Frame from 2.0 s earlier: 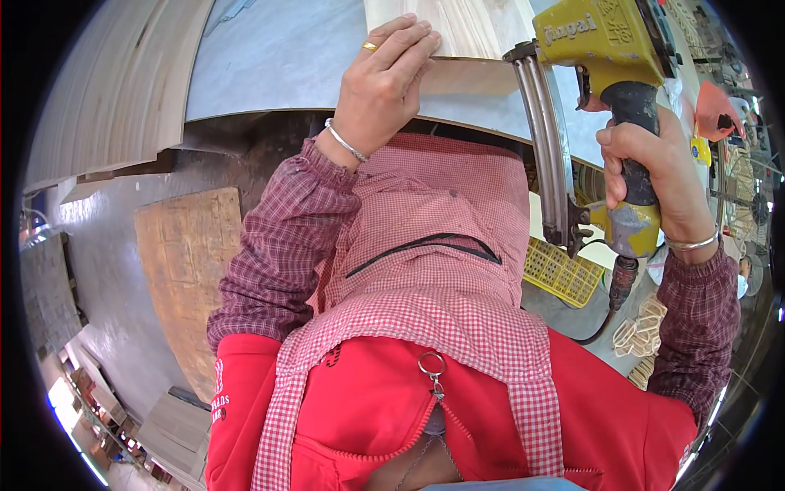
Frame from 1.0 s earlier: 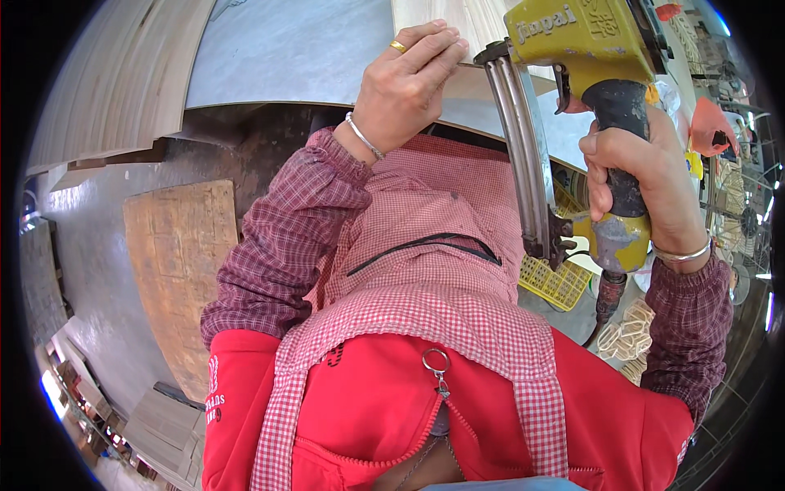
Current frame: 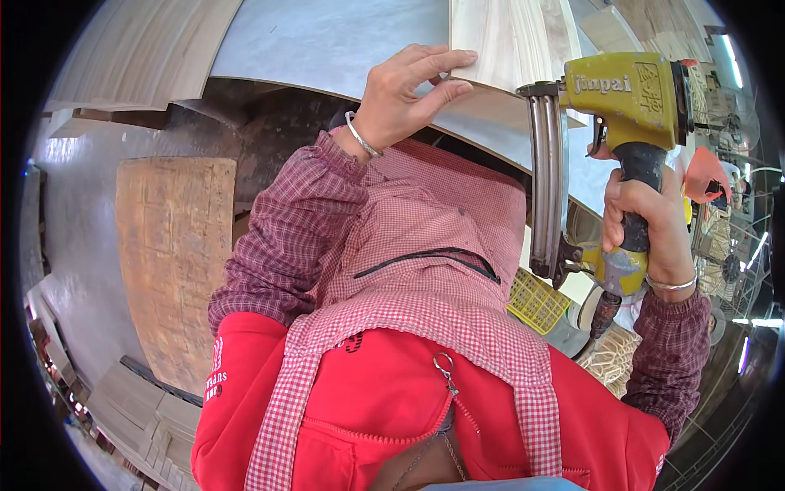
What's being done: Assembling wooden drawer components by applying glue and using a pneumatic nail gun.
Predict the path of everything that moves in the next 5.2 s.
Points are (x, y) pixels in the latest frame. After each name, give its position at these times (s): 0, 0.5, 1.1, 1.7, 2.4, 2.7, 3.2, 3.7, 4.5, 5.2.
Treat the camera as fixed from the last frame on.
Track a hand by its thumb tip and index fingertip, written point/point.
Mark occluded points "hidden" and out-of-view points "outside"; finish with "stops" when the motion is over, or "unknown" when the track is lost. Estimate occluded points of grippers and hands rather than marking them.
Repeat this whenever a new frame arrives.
yellow pneumatic nail gun: (617, 160) (623, 163) (636, 157) (656, 175) (648, 174) (642, 168) (574, 258) stops
long wooden board with end panel: (509, 52) (516, 46) (507, 34) (501, 54) (463, 23) outside (345, 89) (403, 72) (464, 60) (441, 64)
left hand: (463, 90)/(472, 59) (469, 91)/(481, 66) (465, 91)/(485, 65) (444, 79)/(462, 52) (368, 79)/(388, 37) (342, 43)/(366, 23) (317, 126)/(307, 101) (336, 101)/(325, 77) (378, 107)/(365, 88) (391, 102)/(384, 87)
right hand: (615, 190)/(615, 184) (620, 192)/(618, 183) (626, 196)/(606, 157) (642, 199)/(636, 193) (631, 187)/(650, 186) (635, 174)/(654, 174) outside outside outside outside

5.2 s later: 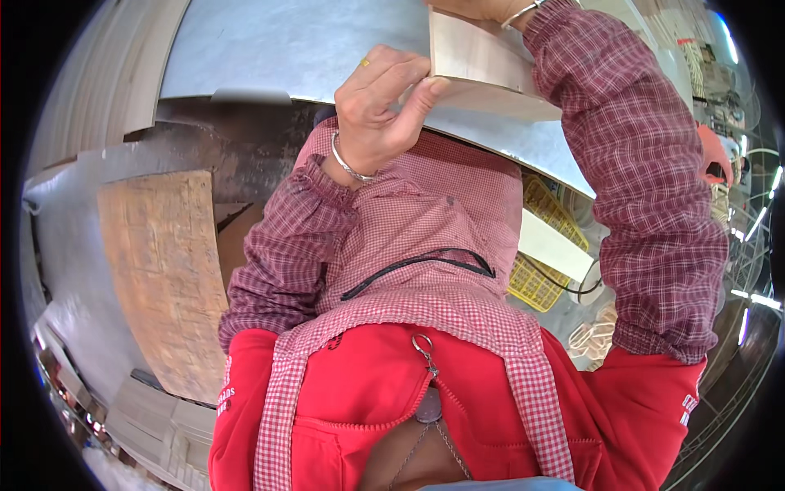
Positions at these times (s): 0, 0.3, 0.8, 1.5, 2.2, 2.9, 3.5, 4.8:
yellow pneumatic nail gun: (585, 203) (585, 203) (585, 203) (585, 203) (643, 178) (385, 270) (478, 177) (692, 235)
long wooden board with end panel: (481, 59) (484, 59) (541, 69) (551, 70) (503, 40) outside outside hidden
left hand: (446, 86)/(442, 74) (439, 83)/(437, 70) (472, 98)/(455, 52) (489, 82)/(496, 56) (392, 73)/(431, 54) (387, 68)/(448, 48) (409, 62)/(457, 46) (593, 84)/(584, 39)
right hand: outside outside (632, 36)/(625, 28) (633, 158)/(636, 150) (628, 173)/(638, 162) (632, 211)/(612, 170) (605, 213)/(605, 198) (628, 220)/(650, 208)

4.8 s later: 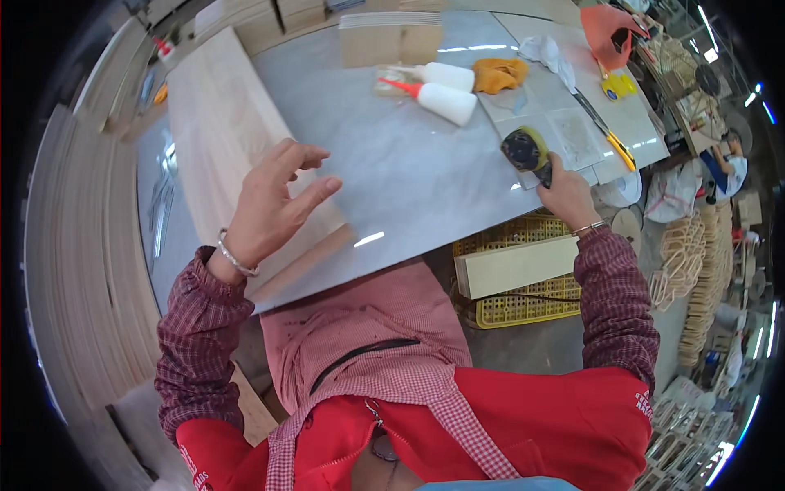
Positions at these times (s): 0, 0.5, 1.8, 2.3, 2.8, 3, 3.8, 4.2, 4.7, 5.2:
yellow pneumatic nail gun: (532, 156) (533, 142) (527, 142) (525, 144) (521, 145) (523, 145) (517, 136) (501, 127) (529, 150) (529, 150)
long wooden board with end panel: (239, 141) (239, 141) (239, 141) (239, 141) (239, 141) (239, 141) (239, 141) (239, 141) (239, 141) (182, 164)
orange cloth: (499, 75) (488, 74) (438, 148) (387, 134) (368, 129) (332, 150) (91, 274) (144, 308) (141, 328) (141, 328)
left hand: (335, 182)/(324, 158) (473, 80)/(465, 56) (414, 153)/(420, 144) (374, 148)/(378, 133) (354, 145)/(355, 132) (315, 159)/(314, 152) (99, 272)/(98, 254) (161, 310)/(153, 313) (142, 223)/(155, 222) (146, 182)/(159, 185)
right hand: (544, 184)/(556, 157) (526, 180)/(546, 143) (520, 172)/(535, 139) (519, 175)/(534, 140) (516, 174)/(532, 139) (517, 172)/(533, 138) (528, 153)/(536, 123) (471, 145)/(470, 119) (329, 152)/(331, 150) (303, 180)/(302, 173)

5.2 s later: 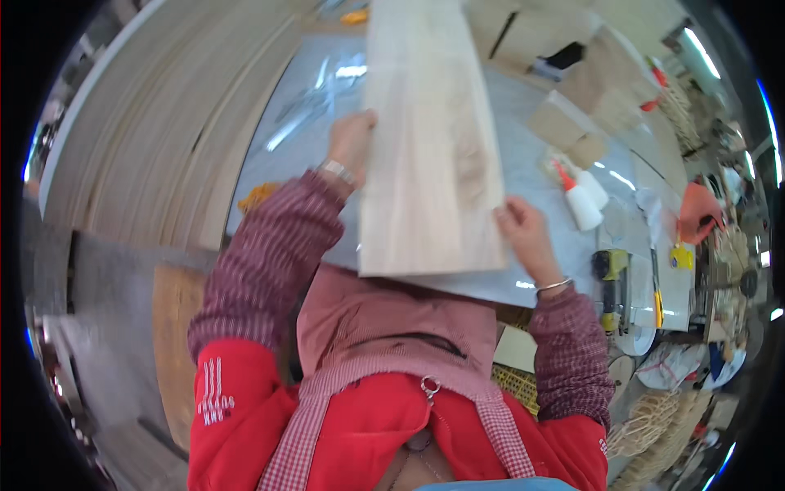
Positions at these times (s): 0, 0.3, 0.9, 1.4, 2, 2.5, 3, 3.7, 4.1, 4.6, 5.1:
long wooden board with end panel: (427, 135) (452, 82) (519, 243) (446, 162) (430, 147) (416, 130) (416, 130) (416, 130) (416, 130) (428, 177) (438, 190)
small wooden panel: (565, 133) (565, 133) (565, 133) (565, 133) (565, 133) (565, 133) (566, 137) (566, 134) (571, 153) (568, 241) (552, 290)
left hand: (371, 110)/(375, 119) (353, 70)/(364, 82) (521, 142)/(514, 143) (383, 168)/(380, 163) (360, 207)/(359, 205) (427, 156)/(418, 155) (538, 137)/(525, 116) (536, 133)/(531, 111) (514, 152)/(523, 119) (387, 218)/(370, 189) (398, 197)/(382, 174)
right hand: (495, 215)/(492, 206) (529, 237)/(537, 208) (619, 293)/(632, 287) (517, 209)/(519, 228) (477, 181)/(471, 189) (592, 172)/(592, 167) (593, 171)/(598, 168) (592, 165)/(596, 160) (611, 189)/(622, 176) (601, 269)/(600, 265) (587, 309)/(586, 304)

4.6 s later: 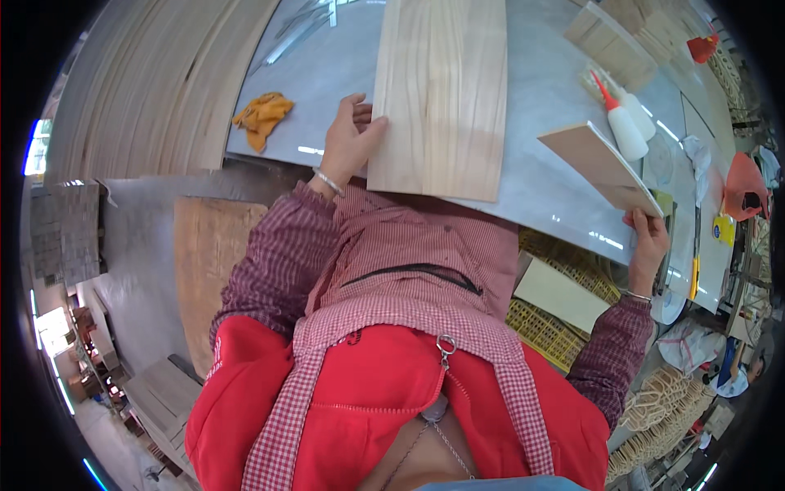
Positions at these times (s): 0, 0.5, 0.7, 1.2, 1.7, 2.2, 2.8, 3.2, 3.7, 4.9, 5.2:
long wooden board with end panel: (442, 86) (451, 98) (452, 71) (460, 93) (460, 117) (453, 117) (454, 122) (455, 127) (478, 55) (471, 96) (470, 95)
small wooden panel: (601, 169) (579, 227) (553, 230) (469, 179) (456, 178) (452, 176) (451, 177) (454, 180) (444, 153) (461, 169) (460, 166)
left hand: (382, 118)/(366, 90) (390, 93)/(378, 74) (383, 72)/(375, 56) (391, 63)/(385, 48) (395, 68)/(387, 53) (391, 66)/(384, 54) (379, 85)/(367, 62) (388, 174)/(386, 139) (357, 128)/(365, 105) (385, 156)/(388, 131) (385, 154)/(385, 129)
right hand: (638, 212)/(638, 207) (618, 259)/(618, 253) (602, 253)/(602, 242) (542, 191)/(540, 188) (520, 183)/(520, 176) (519, 186)/(518, 176) (538, 181)/(540, 162) (537, 186)/(537, 166) (522, 155)/(520, 136) (541, 179)/(545, 165) (541, 177)/(546, 168)

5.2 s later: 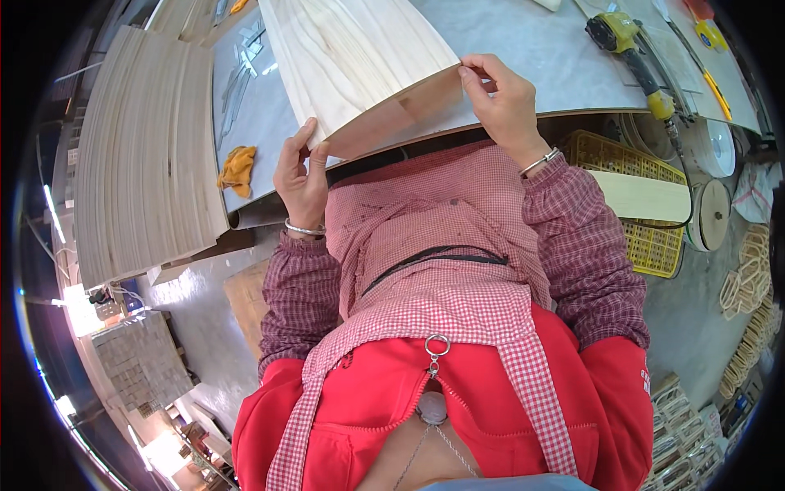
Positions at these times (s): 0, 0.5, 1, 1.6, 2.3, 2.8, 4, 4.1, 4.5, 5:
small wooden panel: (392, 114) (393, 114) (394, 113) (393, 114) (414, 106) (416, 104) stops
left hand: (326, 145)/(314, 126) (327, 145)/(313, 124) (326, 143)/(312, 124) (324, 147)/(311, 124) (386, 104)/(389, 79) (381, 107)/(388, 82) (384, 109)/(388, 85) stops
right hand: (466, 76)/(464, 65) (468, 74)/(464, 64) (468, 74)/(463, 63) (462, 71)/(454, 52) (454, 73)/(438, 62) (459, 76)/(444, 50) (462, 83)/(452, 53) (467, 85)/(458, 53) (467, 80)/(459, 55) (470, 83)/(464, 69)

